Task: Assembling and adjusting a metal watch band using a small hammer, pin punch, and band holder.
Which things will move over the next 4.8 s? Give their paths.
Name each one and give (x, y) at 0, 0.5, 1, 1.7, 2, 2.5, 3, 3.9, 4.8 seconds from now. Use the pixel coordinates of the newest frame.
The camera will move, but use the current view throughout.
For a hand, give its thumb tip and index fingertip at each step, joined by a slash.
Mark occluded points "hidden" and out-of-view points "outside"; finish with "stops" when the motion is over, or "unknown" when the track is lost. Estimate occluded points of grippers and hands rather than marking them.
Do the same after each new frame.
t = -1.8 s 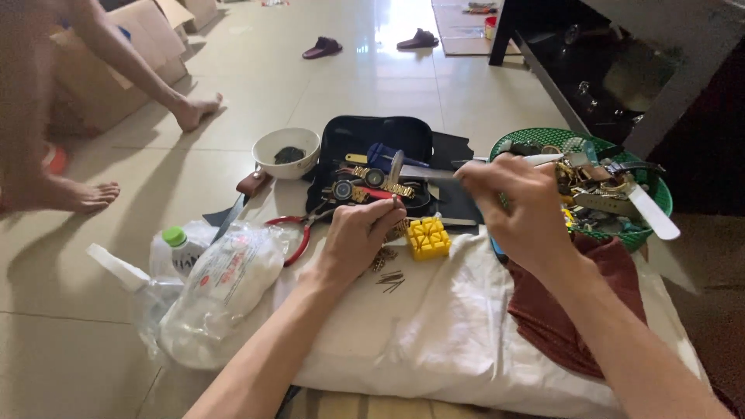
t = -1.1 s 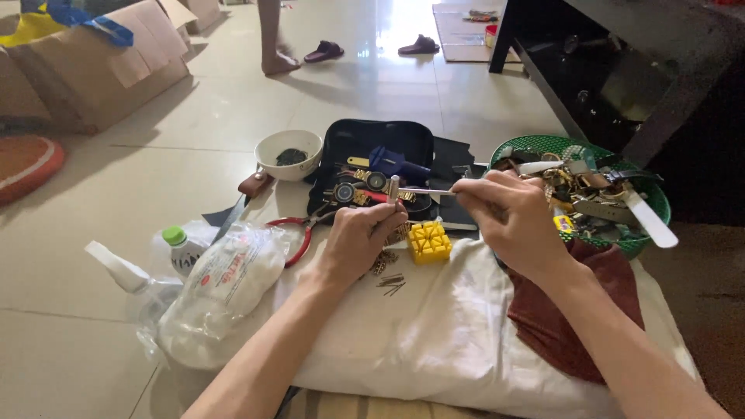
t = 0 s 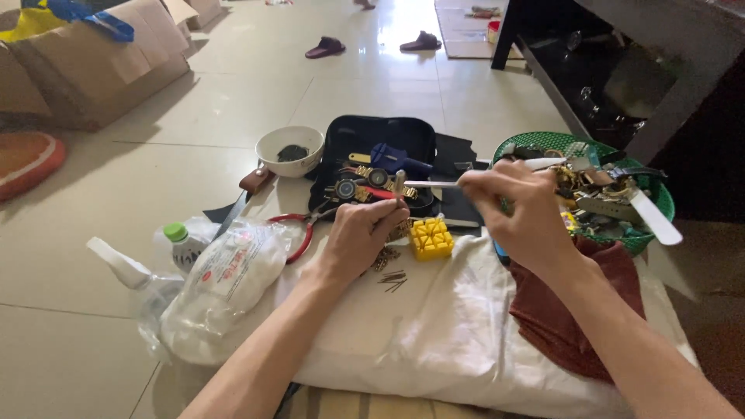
small metal hammer: (440, 184) (448, 170) (448, 172) (439, 182) (447, 172) (432, 190) (450, 169) (447, 179) (441, 194)
right hand: (466, 188)/(457, 185) (476, 180)/(463, 175) (477, 180)/(468, 175) (472, 187)/(455, 187) (477, 185)/(467, 178) (457, 197)/(449, 191) (481, 186)/(468, 178) (473, 191)/(462, 182) (464, 206)/(455, 196)

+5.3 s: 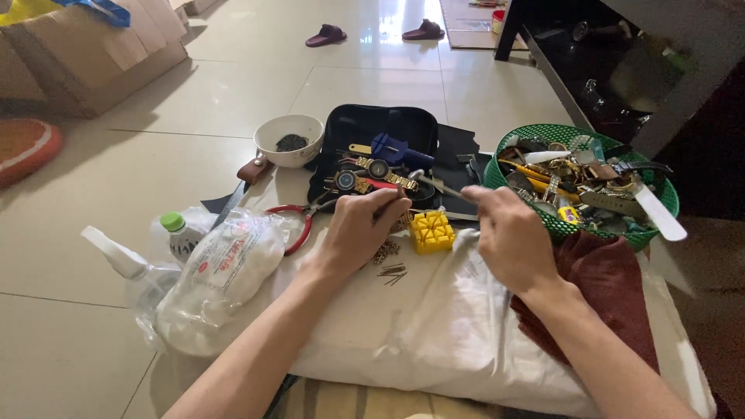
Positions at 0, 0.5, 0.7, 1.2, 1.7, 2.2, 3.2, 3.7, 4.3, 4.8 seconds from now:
small metal hammer: (448, 192) (430, 196) stops
rose-gold watch with metal link band: (400, 223) (399, 223) (397, 224) (398, 209) (398, 205) (415, 209) (419, 191) (417, 205) stops
left hand: (407, 204)/(409, 199) (391, 194)/(393, 194) (386, 191)/(389, 194) (382, 184)/(378, 204) (375, 175)/(384, 195) (413, 193)/(418, 190) (351, 161)/(376, 167) (369, 166)/(390, 179) (366, 163)/(384, 177) (363, 165)/(381, 179)
right hand: (484, 205)/(463, 192) (418, 227)/(415, 205) (403, 233)/(395, 215) (414, 214)/(412, 197) (428, 194)/(427, 182) (440, 194)/(446, 172) (444, 197)/(450, 186) (446, 208)/(446, 198) (437, 213)/(437, 200) (438, 214)/(439, 204)

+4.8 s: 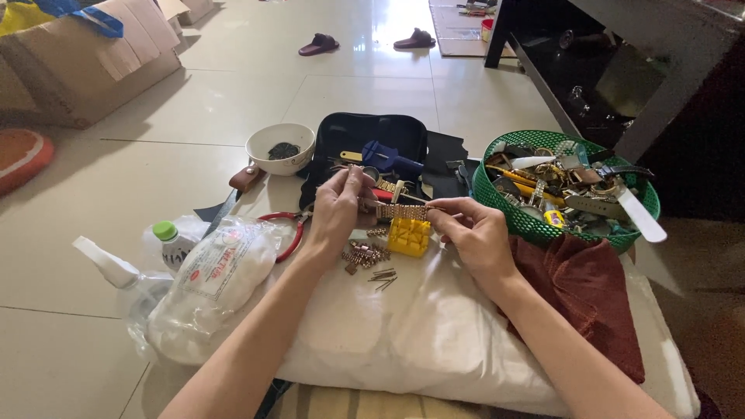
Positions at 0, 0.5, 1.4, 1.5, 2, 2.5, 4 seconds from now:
left hand: (354, 169)/(372, 183) (388, 186)/(403, 205) (387, 196)/(390, 211) (387, 196)/(389, 211) (392, 203)/(387, 216) (395, 213)/(392, 219) (401, 201)/(404, 202)
right hand: (428, 216)/(429, 206) (436, 227)/(428, 210) (436, 230)/(431, 215) (436, 230)/(432, 216) (434, 228)/(434, 215) (432, 224)/(435, 212) (429, 217)/(429, 198)

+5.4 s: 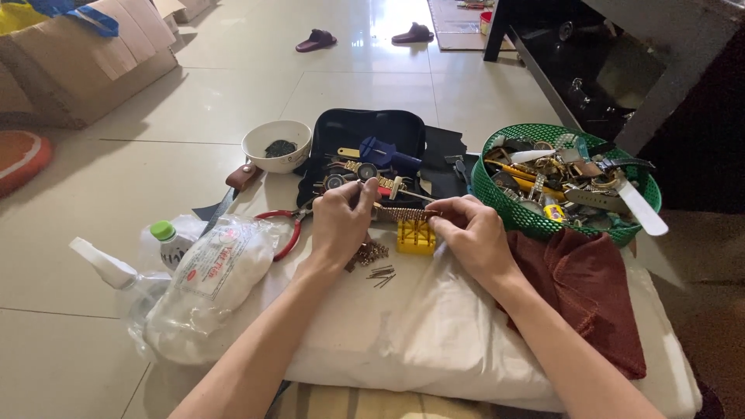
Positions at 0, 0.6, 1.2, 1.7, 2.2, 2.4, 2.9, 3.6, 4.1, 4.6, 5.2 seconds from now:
rose-gold watch with metal link band: (405, 213) (411, 215) (416, 214) (415, 214) (415, 214) (416, 213) (416, 215) (415, 216) (420, 220) stops
thin metal pin punch: hidden (409, 179) (415, 184) (415, 185) (407, 185) (412, 180) (418, 187) (418, 188) (427, 196) (430, 195) (424, 186)
left hand: (369, 180)/(377, 198) (418, 187)/(418, 167) (415, 190)/(418, 177) (418, 193)/(418, 175) (409, 190)/(412, 171) (416, 191)/(418, 166) (422, 191)/(423, 177) (419, 190)/(423, 172) (430, 200)/(437, 186) (433, 200)/(435, 183) (428, 193)/(429, 191)
right hand: (430, 222)/(425, 206) (432, 223)/(426, 211) (446, 215)/(432, 208) (434, 218)/(427, 210) (431, 218)/(424, 206) (438, 220)/(426, 205) (440, 219)/(427, 210) (438, 220)/(426, 213) (434, 222)/(424, 214) stops

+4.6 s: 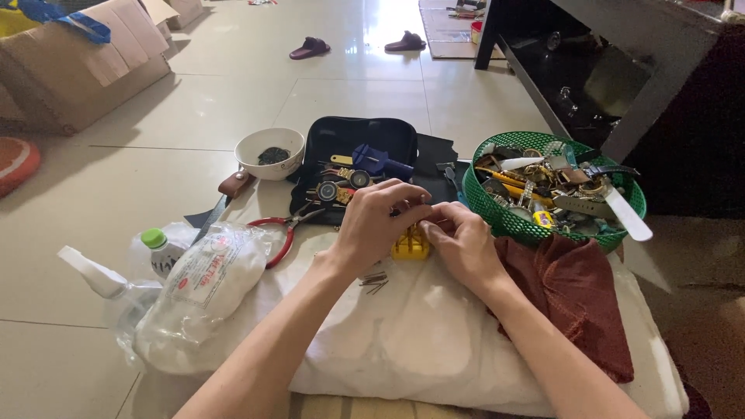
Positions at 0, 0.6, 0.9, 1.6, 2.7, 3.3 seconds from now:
small metal hammer: hidden hidden hidden hidden (459, 189) (451, 209)
left hand: (427, 206)/(429, 189) (422, 200)/(423, 197) (422, 201)/(426, 200) (426, 203)/(428, 200) (428, 208)/(429, 205) (426, 206)/(429, 207)
right hand: (424, 228)/(420, 219) (423, 225)/(419, 213) (438, 220)/(424, 211) (439, 221)/(426, 210) (491, 214)/(485, 208) (476, 238)/(471, 226)

